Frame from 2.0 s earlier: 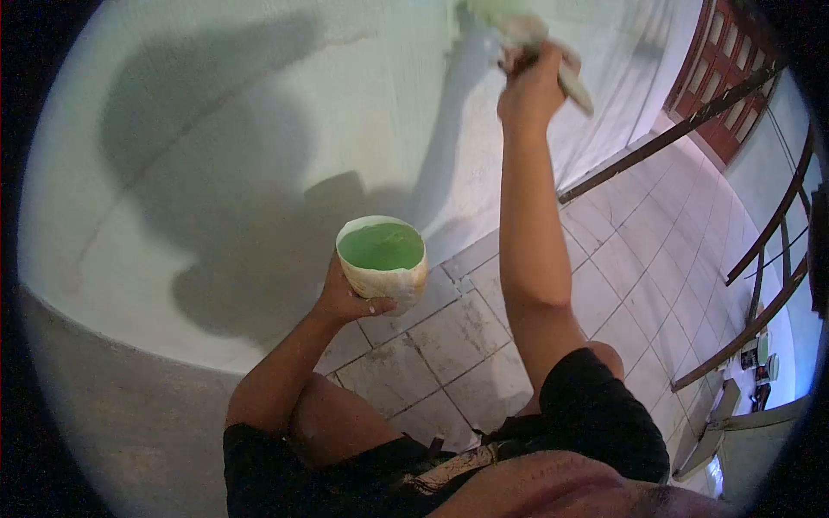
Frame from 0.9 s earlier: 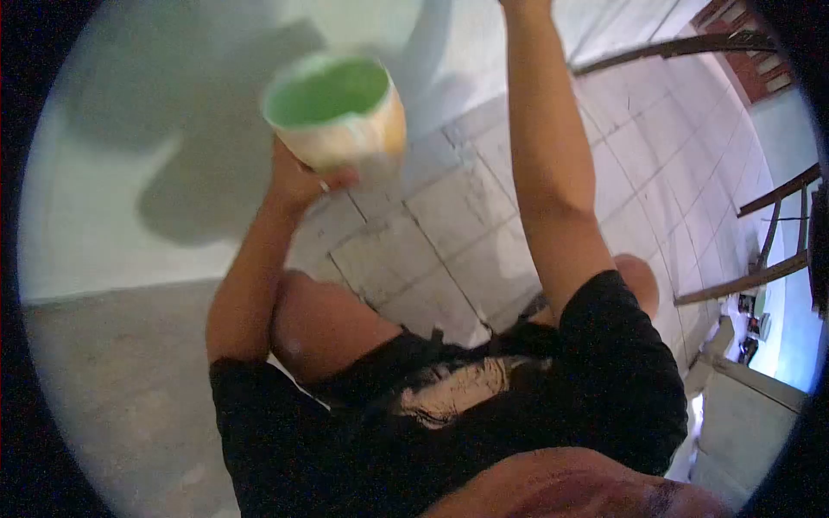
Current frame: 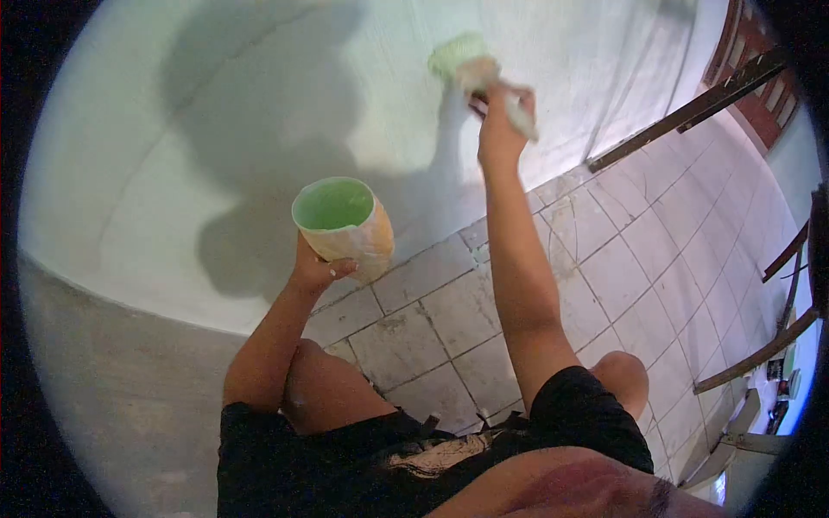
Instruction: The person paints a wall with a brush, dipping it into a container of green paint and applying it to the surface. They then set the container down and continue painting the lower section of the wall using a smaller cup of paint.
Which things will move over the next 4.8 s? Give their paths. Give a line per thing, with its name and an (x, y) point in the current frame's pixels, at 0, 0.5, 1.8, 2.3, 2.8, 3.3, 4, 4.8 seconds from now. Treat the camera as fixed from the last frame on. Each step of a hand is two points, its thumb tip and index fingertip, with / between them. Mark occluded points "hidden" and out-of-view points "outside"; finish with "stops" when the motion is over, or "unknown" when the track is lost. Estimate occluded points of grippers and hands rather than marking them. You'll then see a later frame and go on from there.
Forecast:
cut plastic paint container: (345, 228) (357, 224) (320, 277) (312, 286) (334, 277) (343, 269) (351, 260) (353, 257)
wide paintbrush: (482, 78) (496, 214) (527, 49) (513, 141) (462, 53) outside outside (478, 189)
left hand: (354, 265)/(334, 203) (362, 265)/(342, 204) (326, 331)/(306, 232) (313, 340)/(306, 245) (337, 332)/(328, 237) (347, 324)/(335, 227) (351, 313)/(342, 219) (354, 312)/(347, 226)
right hand: (494, 93)/(503, 98) (496, 207)/(497, 209) (465, 6)/(468, 9) (536, 142)/(532, 142) (473, 57)/(484, 67) outside outside (480, 183)/(487, 193)

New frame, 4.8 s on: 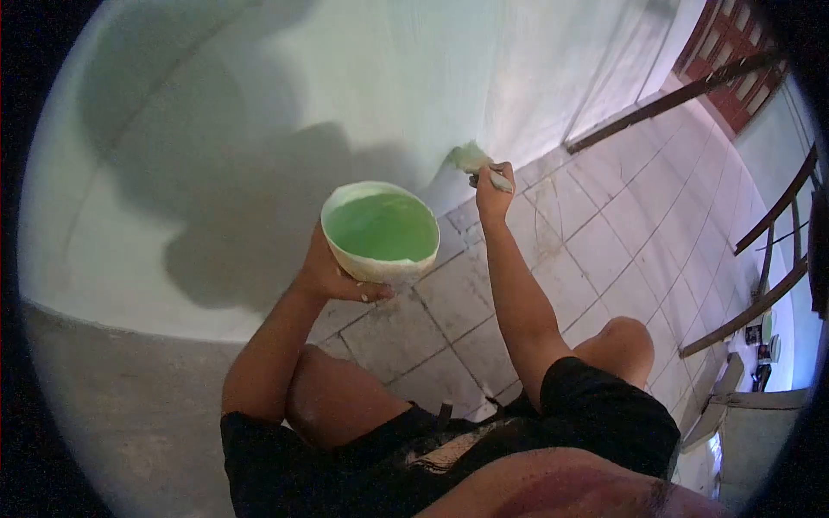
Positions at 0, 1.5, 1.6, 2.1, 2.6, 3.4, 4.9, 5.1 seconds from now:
cut plastic paint container: (381, 234) (373, 289) (372, 282) (385, 288) (374, 299) (382, 288) (470, 277) (456, 281)
wide paintbrush: (481, 166) (498, 177) (474, 183) (475, 214) stops
left hand: (387, 296)/(369, 200) (340, 265)/(352, 220) (339, 258)/(351, 215) (370, 305)/(352, 217) (350, 296)/(347, 230) (351, 273)/(365, 224) (460, 270)/(444, 229) (442, 277)/(430, 233)
right hand: (483, 159)/(489, 170) (497, 181)/(501, 180) (483, 191)/(487, 190) (475, 215)/(477, 214) (478, 205)/(481, 205) (475, 209)/(478, 208) stops

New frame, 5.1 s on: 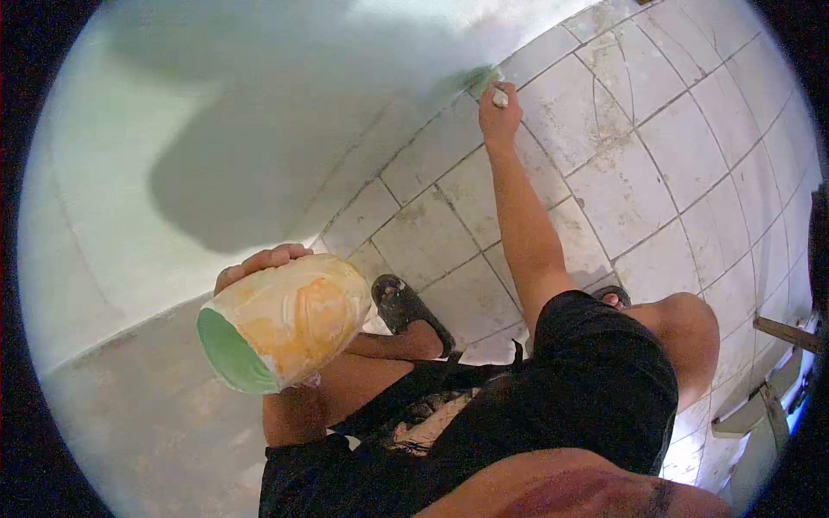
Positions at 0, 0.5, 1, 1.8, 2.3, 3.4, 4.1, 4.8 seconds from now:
cut plastic paint container: (284, 322) (259, 362) (260, 395) (259, 426) (242, 419) (200, 386) (207, 376) (221, 307)
wide paintbrush: (491, 85) (512, 61) (489, 92) (429, 28) (489, 99) (464, 111) (459, 100) hidden
left hand: (250, 333)/(234, 275) (214, 367)/(194, 315) (225, 407)/(199, 354) (226, 425)/(200, 389) (223, 421)/(196, 369) (187, 396)/(163, 336) (217, 399)/(185, 339) (261, 354)/(223, 298)
right hand: (488, 89)/(494, 85) (515, 75)/(520, 68) (489, 92)/(493, 89) (434, 32)/(439, 27) (488, 95)/(492, 93) (460, 103)/(464, 100) (461, 92)/(468, 89) outside

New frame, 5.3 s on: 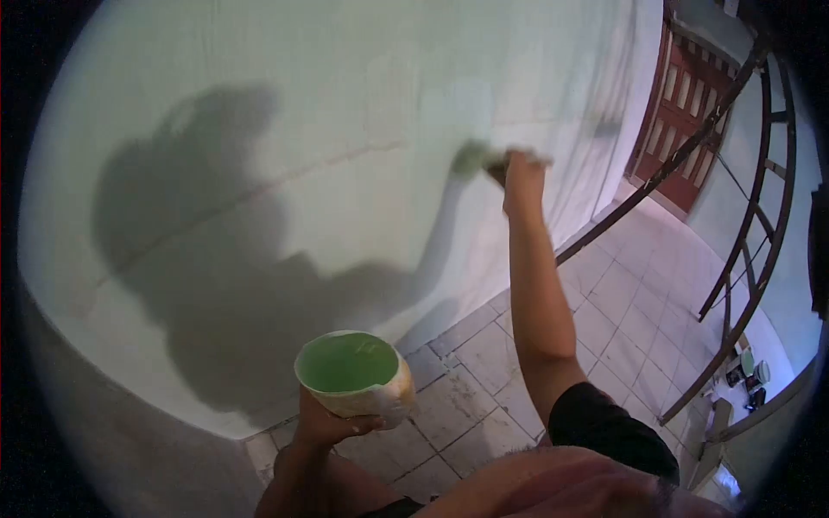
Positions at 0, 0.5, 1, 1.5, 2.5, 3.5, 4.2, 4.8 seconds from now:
cut plastic paint container: (354, 377) (352, 371) (358, 363) (341, 380) (317, 416) (326, 428) (357, 413) (385, 340)
wide paintbrush: (496, 161) (487, 238) (502, 63) (451, 319) (438, 317) (457, 295) (448, 319) (501, 93)
left hand: (382, 424)/(353, 357) (378, 421)/(350, 358) (384, 415)/(363, 344) (334, 409)/(328, 346) (328, 489)/(288, 354) (300, 438)/(294, 369) (338, 409)/(335, 361) (417, 376)/(365, 312)
right hand: (510, 154)/(508, 154) (497, 229)/(498, 230) (514, 58)/(516, 63) (457, 315)/(461, 317) (442, 317)/(448, 317) (458, 293)/(462, 295) (453, 315)/(456, 316) (519, 104)/(524, 108)

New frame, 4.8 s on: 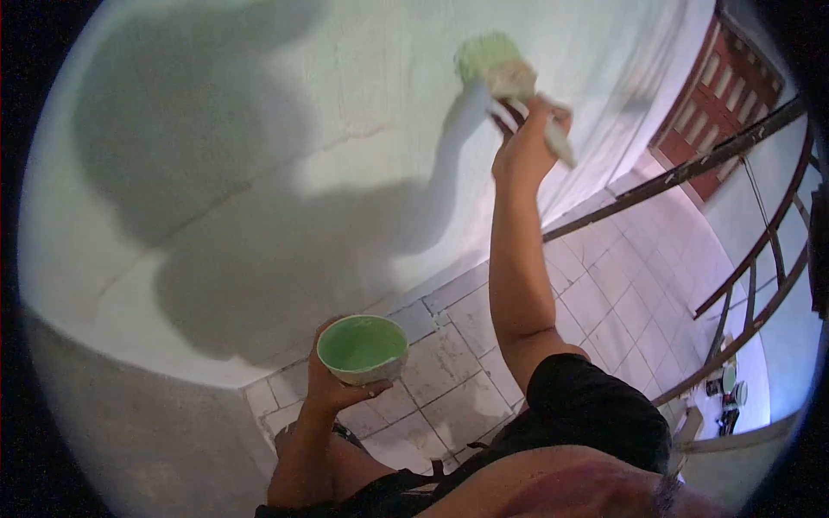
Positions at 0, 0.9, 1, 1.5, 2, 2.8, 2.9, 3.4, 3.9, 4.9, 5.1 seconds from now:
cut plastic paint container: (363, 351) (466, 348) (476, 344) (544, 326) (567, 311) (535, 323) (539, 321) (543, 329) (531, 325) (518, 341) (525, 343)
wide paintbrush: (514, 87) (539, 302) (543, 301) (552, 306) (550, 267) (561, 298) (566, 293) (602, 273) (593, 280) (562, 338) (552, 345)
left hand: (388, 388)/(346, 320) (488, 369)/(434, 345) (498, 365)/(448, 341) (558, 339)/(533, 306) (584, 321)/(563, 286) (551, 341)/(521, 310) (555, 340)/(523, 307) (556, 353)/(526, 308) (542, 351)/(511, 300) (532, 363)/(505, 320) (540, 364)/(514, 321)
right hand: (533, 106)/(540, 108) (545, 297)/(542, 296) (548, 297)/(546, 297) (566, 303)/(559, 302) (562, 261)/(555, 261) (573, 294)/(565, 298) (576, 290)/(569, 291) (619, 278)/(615, 272) (608, 289)/(610, 279) (569, 339)/(561, 329) (560, 349)/(549, 340)

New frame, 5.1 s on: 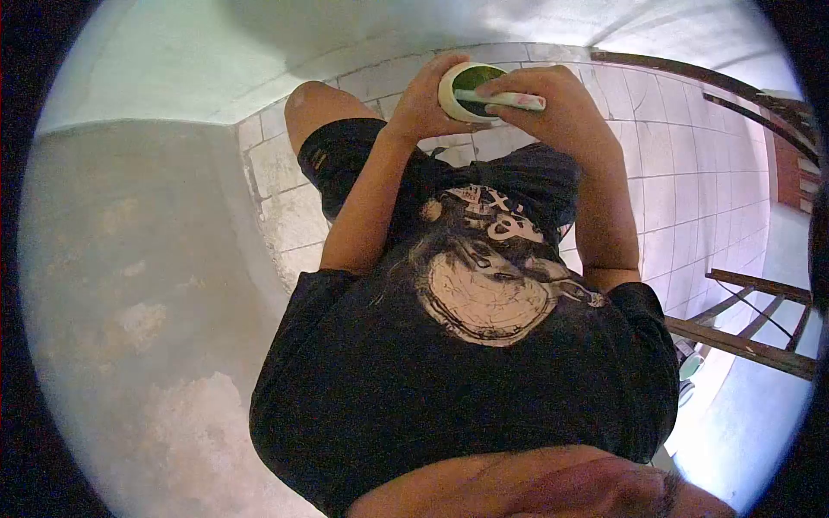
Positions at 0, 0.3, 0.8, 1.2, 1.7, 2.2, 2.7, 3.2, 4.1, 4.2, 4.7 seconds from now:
cut plastic paint container: (473, 93) (476, 96) (486, 107) (482, 111) (474, 99) (473, 85) (494, 61) (490, 64) (456, 62) (458, 48) outside
wide paintbrush: (492, 98) (495, 100) (513, 117) (510, 129) (511, 126) (543, 99) (576, 64) (573, 61) (528, 57) (528, 41) outside
left hand: (485, 129)/(467, 61) (485, 131)/(473, 63) (487, 143)/(480, 77) (483, 146)/(477, 81) (480, 137)/(463, 72) (488, 123)/(465, 54) (510, 103)/(475, 25) (512, 110)/(468, 21) (479, 102)/(432, 21) (480, 85)/(430, 6) (513, 18)/outside
right hand: (503, 111)/(491, 90) (497, 113)/(488, 92) (518, 125)/(510, 106) (516, 165)/(502, 122) (525, 155)/(517, 129) (560, 116)/(564, 107) (610, 99)/(612, 85) (611, 96)/(613, 85) (556, 82)/(565, 71) (553, 67)/(563, 54) outside

